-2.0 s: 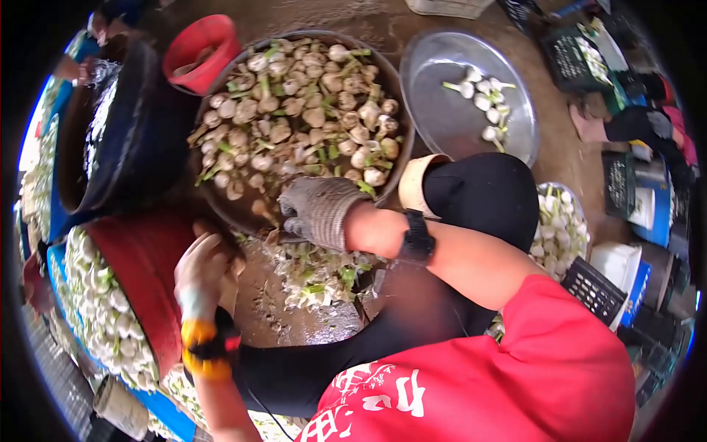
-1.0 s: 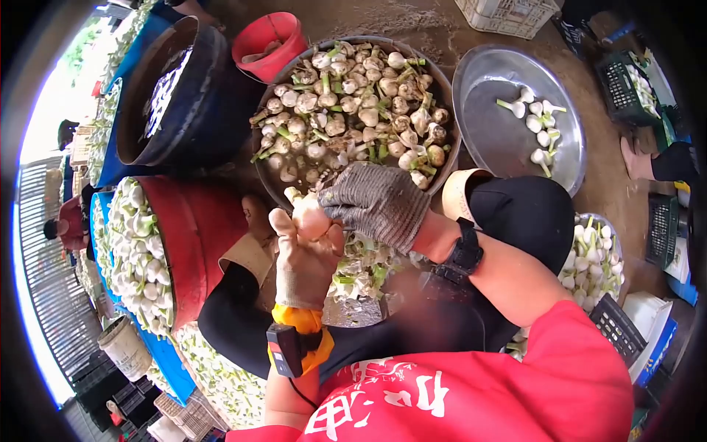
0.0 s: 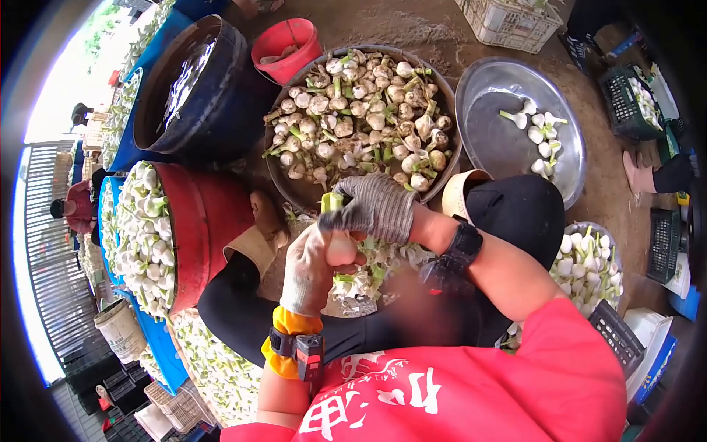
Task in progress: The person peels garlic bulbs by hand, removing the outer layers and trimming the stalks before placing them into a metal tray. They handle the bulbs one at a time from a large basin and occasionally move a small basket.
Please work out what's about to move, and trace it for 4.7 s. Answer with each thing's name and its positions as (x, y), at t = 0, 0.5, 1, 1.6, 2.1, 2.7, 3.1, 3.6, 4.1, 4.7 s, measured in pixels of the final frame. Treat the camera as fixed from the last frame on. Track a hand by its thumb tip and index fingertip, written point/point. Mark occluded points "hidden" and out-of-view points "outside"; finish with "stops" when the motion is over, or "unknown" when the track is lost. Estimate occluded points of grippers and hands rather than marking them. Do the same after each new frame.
garlic bulb: (341, 248) (258, 242) (248, 222) hidden hidden hidden hidden hidden hidden hidden
garlic bulb: hidden hidden hidden (318, 175) (310, 184) (318, 214) (309, 227) (317, 239) (305, 233) (306, 246)
left hand: (323, 227)/(349, 226) (255, 245)/(260, 231) (256, 225)/(255, 216) (311, 173)/(319, 176) (325, 189)/(321, 173) (327, 212)/(314, 181) (312, 218)/(312, 206) (287, 228)/(321, 223) (281, 225)/(287, 225) (276, 238)/(285, 238)
right hand: (321, 221)/(337, 211) (373, 164)/(371, 159) (346, 180)/(354, 176) (358, 209)/(363, 212) (338, 173)/(341, 174) (335, 211)/(344, 213) (343, 163)/(348, 164) (319, 204)/(315, 193) (323, 240)/(319, 233) (313, 262)/(303, 231)

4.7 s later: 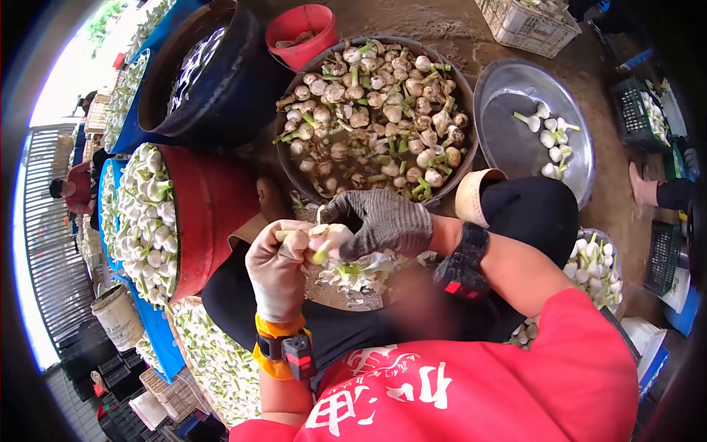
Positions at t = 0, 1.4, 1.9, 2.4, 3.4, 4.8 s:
garlic bulb: hidden hidden hidden hidden (342, 222) (337, 250)
left hand: (299, 229)/(308, 230) (310, 259)/(307, 244) (383, 266)/(381, 248) (353, 192)/(357, 192) (325, 205)/(339, 203) (318, 227)/(346, 230)
right hand: (338, 256)/(325, 223) outside (499, 163)/(491, 119) (357, 164)/(359, 161) (353, 215)/(354, 209) (389, 101)/(389, 112)

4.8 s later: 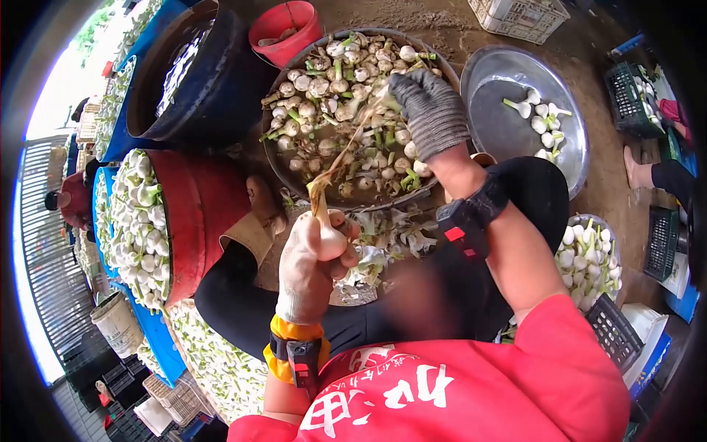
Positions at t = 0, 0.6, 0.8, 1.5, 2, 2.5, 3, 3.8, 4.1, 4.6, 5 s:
garlic bulb: (329, 240) (346, 237) (351, 239) (318, 203) hidden hidden hidden hidden hidden hidden hidden
garlic bulb: hidden hidden hidden hidden hidden hidden hidden (342, 176) (330, 183) (311, 194) (315, 206)
left hand: (309, 217)/(339, 219) (331, 220)/(350, 225) (344, 230)/(355, 225) (315, 238)/(308, 206) (155, 312)/(159, 311) (219, 196)/(217, 187) (328, 167)/(324, 164) (336, 180)/(324, 150) (337, 197)/(337, 185) (279, 191)/(324, 180) (292, 200)/(314, 188)
right hand: (379, 87)/(380, 98) (320, 213)/(342, 194) (322, 220)/(347, 195) (333, 195)/(339, 180) (361, 159)/(362, 161) (320, 198)/(329, 196) (345, 192)/(356, 189) (334, 200)/(332, 168) (322, 204)/(318, 165) (339, 175)/(327, 162) (326, 189)/(338, 183)

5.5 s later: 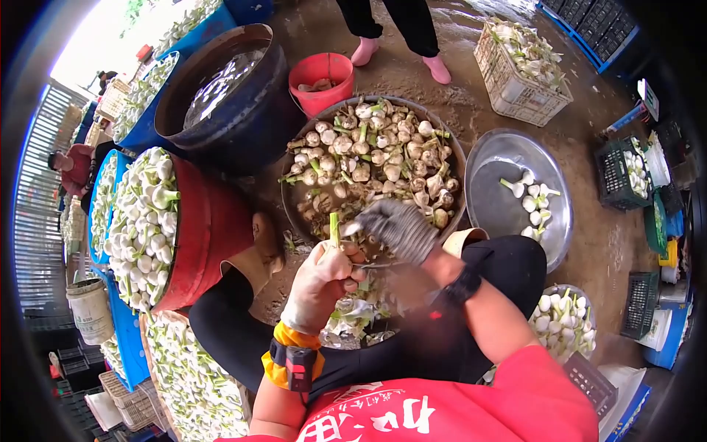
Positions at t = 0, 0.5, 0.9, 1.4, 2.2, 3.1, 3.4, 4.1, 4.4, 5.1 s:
garlic bulb: (336, 259) (356, 273) (355, 280) (356, 289) (351, 242) (322, 290) (354, 281) (338, 253) (354, 266) (345, 251)
left hand: (335, 253)/(352, 251) (354, 255)/(372, 266) (350, 268)/(359, 266) (345, 273)/(352, 273) (324, 245)/(333, 251) (322, 292)/(325, 279) (349, 275)/(346, 245) (327, 254)/(335, 243) (321, 271)/(341, 247) (314, 240)/(350, 235)
right hand: (362, 217)/(365, 224) (352, 237)/(357, 242) (345, 251)/(355, 243) (348, 265)/(347, 265) (381, 204)/(374, 202) (421, 176)/(401, 172) (347, 271)/(340, 259) (352, 257)/(351, 247) (374, 214)/(374, 212) (379, 200)/(378, 208)

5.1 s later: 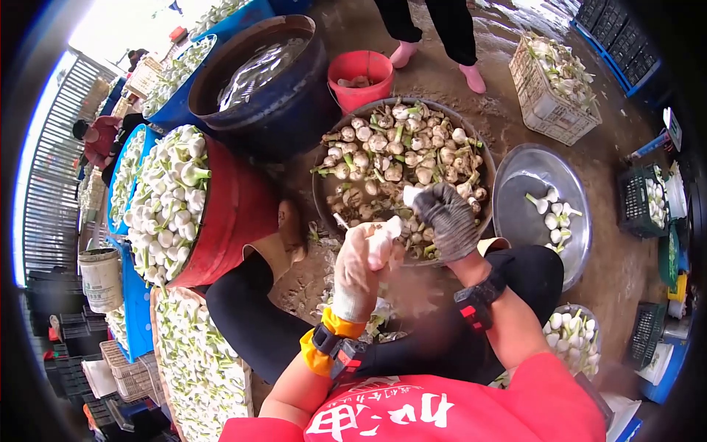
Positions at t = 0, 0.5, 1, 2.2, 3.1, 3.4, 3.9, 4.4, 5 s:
garlic bulb: hidden hidden hidden hidden (353, 253) (355, 255) (349, 271) (353, 272) (363, 272)
left hand: (353, 230)/(386, 230) (158, 308)/(165, 296) (363, 274)/(361, 261) (377, 222)/(365, 191) (363, 252)/(352, 243) (372, 266)/(352, 255) (325, 247)/(363, 246) (322, 246)/(358, 251) (353, 253)/(372, 257)
right hand: (418, 199)/(416, 207) (393, 263)/(398, 256) (391, 253)/(399, 248) (387, 225)/(395, 217) (369, 251)/(366, 241) (368, 264)/(370, 252) (426, 181)/(437, 186) (365, 253)/(361, 246) (376, 238)/(370, 241)

